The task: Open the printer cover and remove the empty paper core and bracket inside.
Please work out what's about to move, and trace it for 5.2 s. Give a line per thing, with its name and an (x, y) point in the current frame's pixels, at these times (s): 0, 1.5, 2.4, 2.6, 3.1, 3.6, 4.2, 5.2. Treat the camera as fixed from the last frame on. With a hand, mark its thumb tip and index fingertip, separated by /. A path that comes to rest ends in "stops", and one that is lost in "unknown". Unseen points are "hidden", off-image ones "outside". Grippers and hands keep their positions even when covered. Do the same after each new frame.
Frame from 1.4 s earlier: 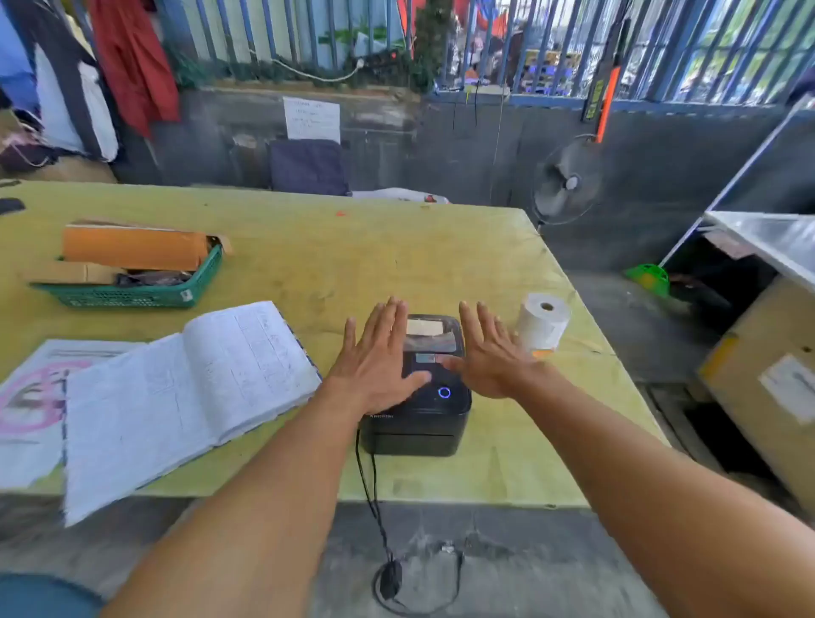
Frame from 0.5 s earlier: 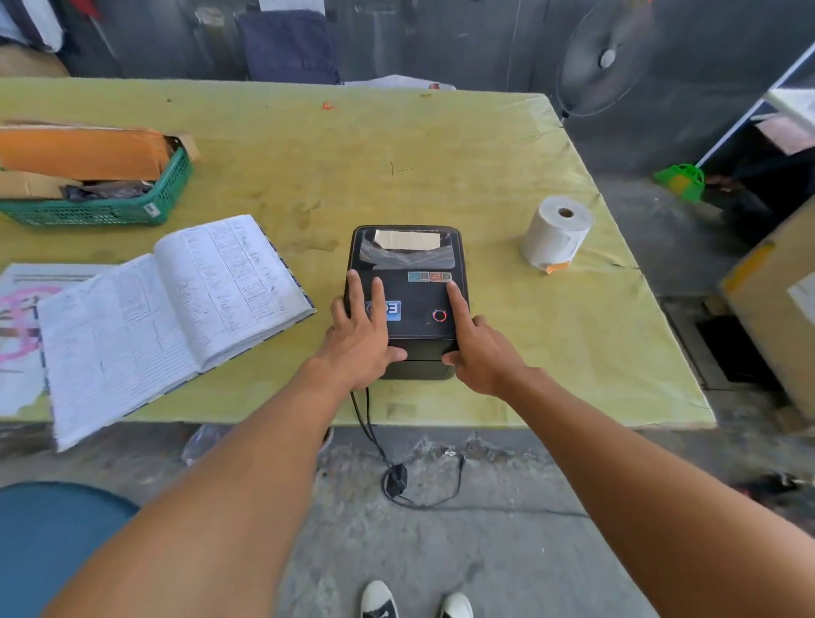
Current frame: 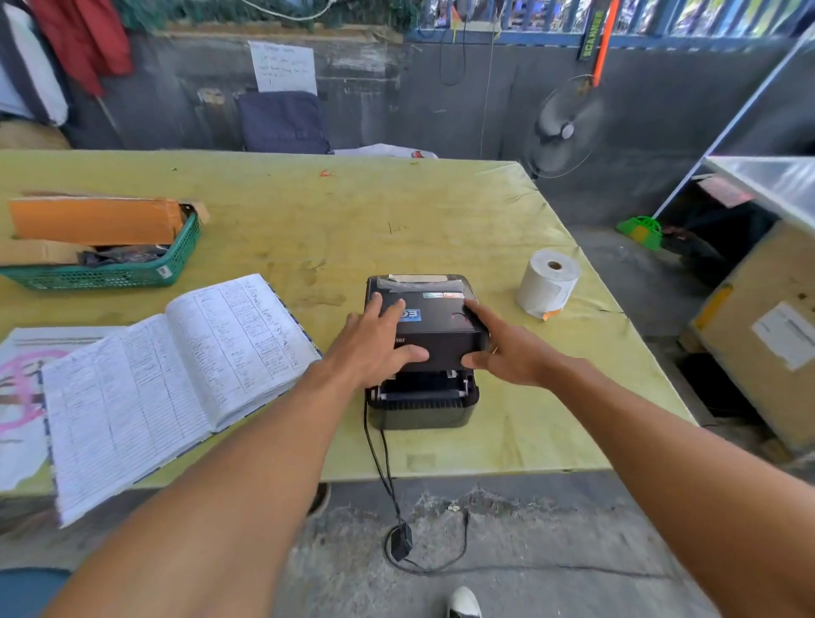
black label printer cover: (424, 319) (414, 234) stops
empty brown cardboard core: hidden (419, 321) (473, 306) (514, 335) (550, 378) (548, 367) (532, 369) (557, 400)
black plastic spindle rod: hidden hidden (492, 313) (544, 340) (572, 381) (566, 369) (576, 400) (579, 401)
flat black end plate: hidden hidden (502, 313) (570, 343) (606, 370) (610, 378) (616, 389) (616, 389)
flat black end plate: hidden hidden (430, 290) (468, 321) (507, 367) (506, 360) (492, 359) (518, 394)
left hand: (426, 350)/(397, 297) (352, 273)/(354, 259) (456, 290)/(445, 297) (493, 319)/(483, 327) (527, 366)/(526, 380) (527, 360)/(532, 373) (506, 357)/(507, 370) (525, 393)/(514, 392)
right hand: (465, 356)/(466, 298) (486, 253)/(489, 257) (497, 293)/(486, 305) (560, 324)/(554, 338) (594, 376)/(619, 377) (573, 363)/(574, 368) (570, 354)/(563, 359) (539, 387)/(554, 377)

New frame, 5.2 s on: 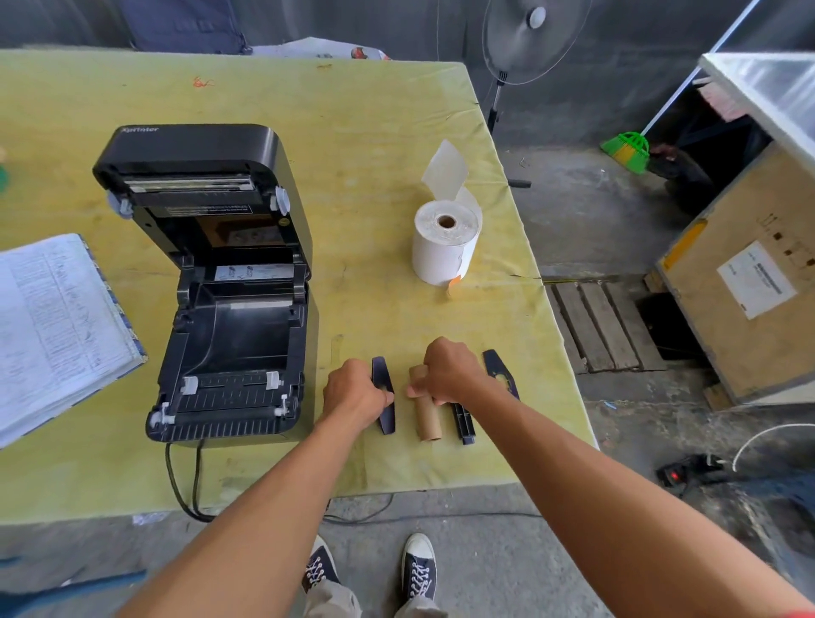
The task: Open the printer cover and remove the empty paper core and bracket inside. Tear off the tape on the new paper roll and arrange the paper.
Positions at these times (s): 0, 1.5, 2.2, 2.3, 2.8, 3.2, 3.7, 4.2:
white paper roll: (446, 242) (446, 242) (454, 230) (454, 229) (430, 214) (395, 214) (379, 208) (401, 153)
orange tape strip: (455, 287) (455, 287) (453, 289) (452, 287) (461, 223) (435, 226) (425, 203) (449, 158)
left hand: (390, 394)/(376, 393) (380, 280)/(383, 280) (471, 251)/(442, 236) (469, 249)/(442, 238) (428, 196)/(419, 216) (385, 199)/(384, 212) (355, 160)/(368, 192) (385, 103)/(392, 140)
right hand: (402, 391)/(428, 373) (472, 308)/(474, 312) (461, 280)/(471, 278) (458, 273)/(468, 276) (453, 204)/(450, 225) (419, 216)/(421, 226) (402, 191)/(411, 222) (403, 201)/(439, 159)

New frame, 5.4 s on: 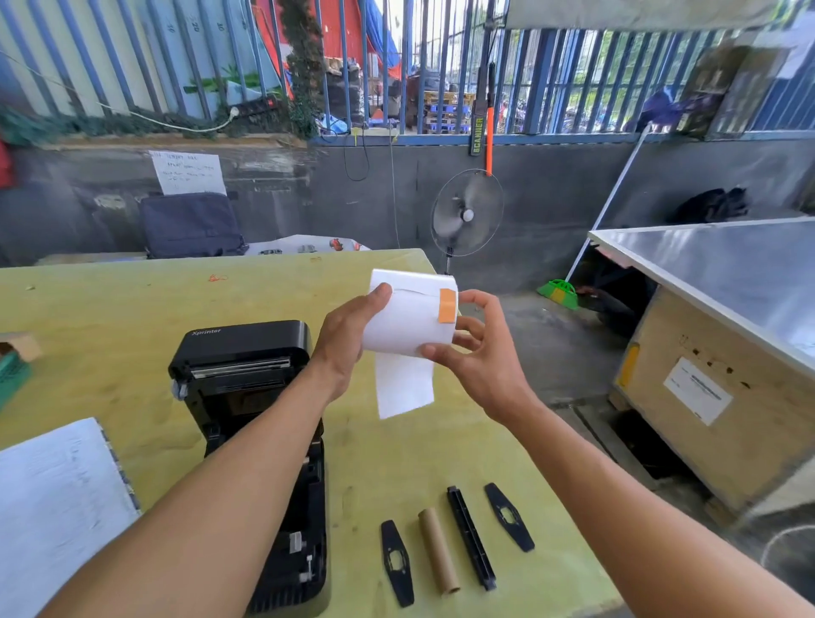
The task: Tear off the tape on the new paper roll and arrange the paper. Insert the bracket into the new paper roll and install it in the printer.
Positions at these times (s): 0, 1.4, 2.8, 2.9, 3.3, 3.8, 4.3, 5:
black plastic spindle rod: (471, 538) (471, 538) (471, 538) (471, 538) (471, 538) (471, 538) (472, 545) (467, 365)
white paper roll: (410, 313) (400, 373) (407, 379) (411, 384) (416, 411) (403, 422) (396, 406) (398, 377)
orange tape strip: (447, 306) hidden (454, 448) stops
left hand: (388, 288)/(397, 308) (382, 362)/(385, 372) (380, 350)/(388, 371) (382, 347)/(391, 375) (414, 398)/(412, 407) (379, 379)/(379, 425) (368, 379)/(372, 396) (371, 349)/(376, 367)
right hand: (422, 349)/(454, 301) (456, 420)/(453, 427) (432, 377)/(452, 390) (436, 374)/(449, 386) (441, 382)/(450, 390) (442, 391)/(456, 397) (453, 497)/(461, 462) (501, 351)/(510, 351)

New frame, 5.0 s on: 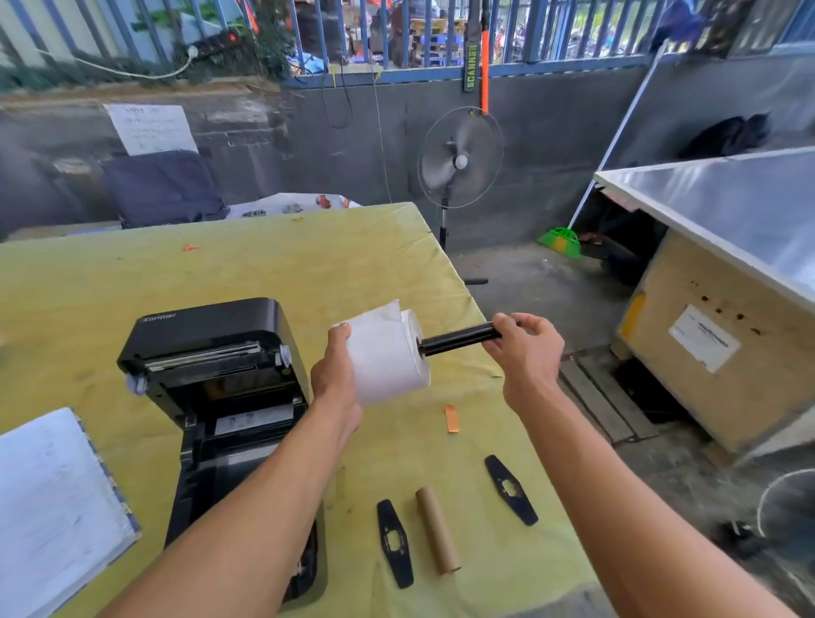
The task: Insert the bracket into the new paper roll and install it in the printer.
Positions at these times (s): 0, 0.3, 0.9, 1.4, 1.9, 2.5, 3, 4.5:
black plastic spindle rod: (461, 338) (455, 350) (400, 385) (430, 395) (443, 396) (436, 378) (435, 382) hidden
flat black end plate: (511, 489) (511, 489) hidden hidden hidden (512, 492) (464, 392) hidden
white paper roll: (383, 356) (376, 367) (364, 390) (388, 398) (399, 401) (397, 391) (393, 394) (369, 431)
left hand: (352, 326)/(360, 344) (344, 331)/(351, 353) (326, 356)/(341, 370) (369, 353)/(371, 379) (384, 364)/(383, 390) (377, 364)/(381, 371) (373, 360)/(374, 376) (345, 387)/(349, 413)
right hand: (499, 320)/(509, 319) (490, 329)/(502, 331) (410, 367)/(417, 375) (432, 383)/(437, 393) (443, 386)/(447, 393) (492, 469)/(501, 451) (468, 384)/(463, 392) (396, 396)/(408, 418)

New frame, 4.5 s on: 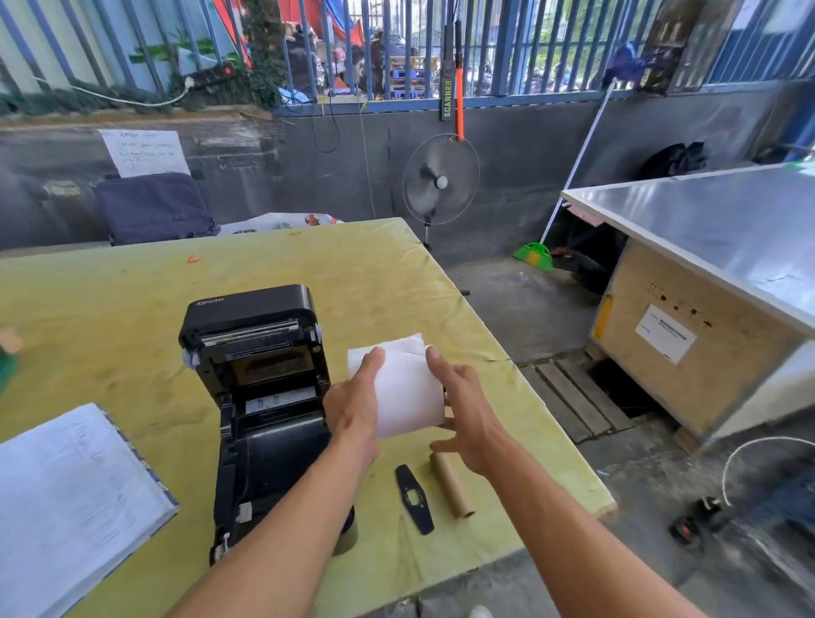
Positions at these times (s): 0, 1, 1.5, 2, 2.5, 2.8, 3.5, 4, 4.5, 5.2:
black plastic spindle rod: hidden (418, 358) (419, 380) (421, 381) (389, 365) (369, 362) hidden hidden hidden hidden
flat black end plate: hidden (498, 327) (489, 344) (490, 342) hidden hidden hidden hidden (387, 362) hidden
flat black end plate: (414, 498) (414, 498) (416, 499) (395, 421) (382, 377) (360, 364) (361, 381) (372, 347) hidden hidden
white paper roll: (400, 386) (458, 353) (456, 372) (457, 373) (429, 361) (411, 359) (403, 378) (417, 352) (346, 388) (263, 436)
left hand: (381, 349)/(379, 377) (398, 326)/(419, 351) (428, 489)/(395, 479) (395, 408)/(401, 414) (375, 378)/(393, 383) (352, 361)/(371, 352) (360, 370)/(371, 363) (387, 347)/(400, 341) (311, 389)/(326, 374) (227, 441)/(244, 434)
right hand: (424, 351)/(429, 376) (471, 320)/(465, 339) (467, 341)/(460, 359) (469, 338)/(464, 357) (443, 329)/(441, 346) (425, 327)/(428, 344) (420, 342)/(423, 360) (438, 317)/(430, 339) (370, 375)/(373, 370) (285, 429)/(291, 420)

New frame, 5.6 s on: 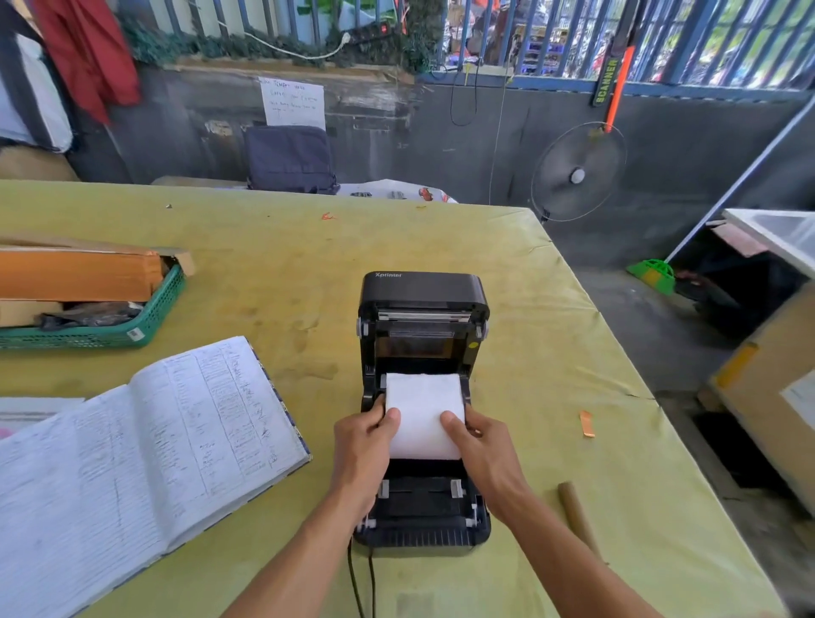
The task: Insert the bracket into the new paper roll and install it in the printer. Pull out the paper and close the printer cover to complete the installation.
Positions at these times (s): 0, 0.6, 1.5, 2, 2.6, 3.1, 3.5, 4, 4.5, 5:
left hand: (395, 411)/(403, 403) (392, 411)/(381, 400) (395, 437)/(400, 375) (398, 448)/(403, 404) (386, 466)/(404, 430) (369, 482)/(387, 480) (394, 476)/(392, 484) (390, 481)/(389, 491) (393, 484)/(407, 471) (380, 487)/(400, 486)
right hand: (446, 411)/(443, 408) (441, 412)/(445, 422) (432, 441)/(438, 382) (439, 461)/(441, 420) (452, 485)/(446, 476) (453, 519)/(444, 506) (450, 487)/(438, 479) (451, 502)/(453, 502) (444, 491)/(449, 483) (443, 495)/(447, 481)

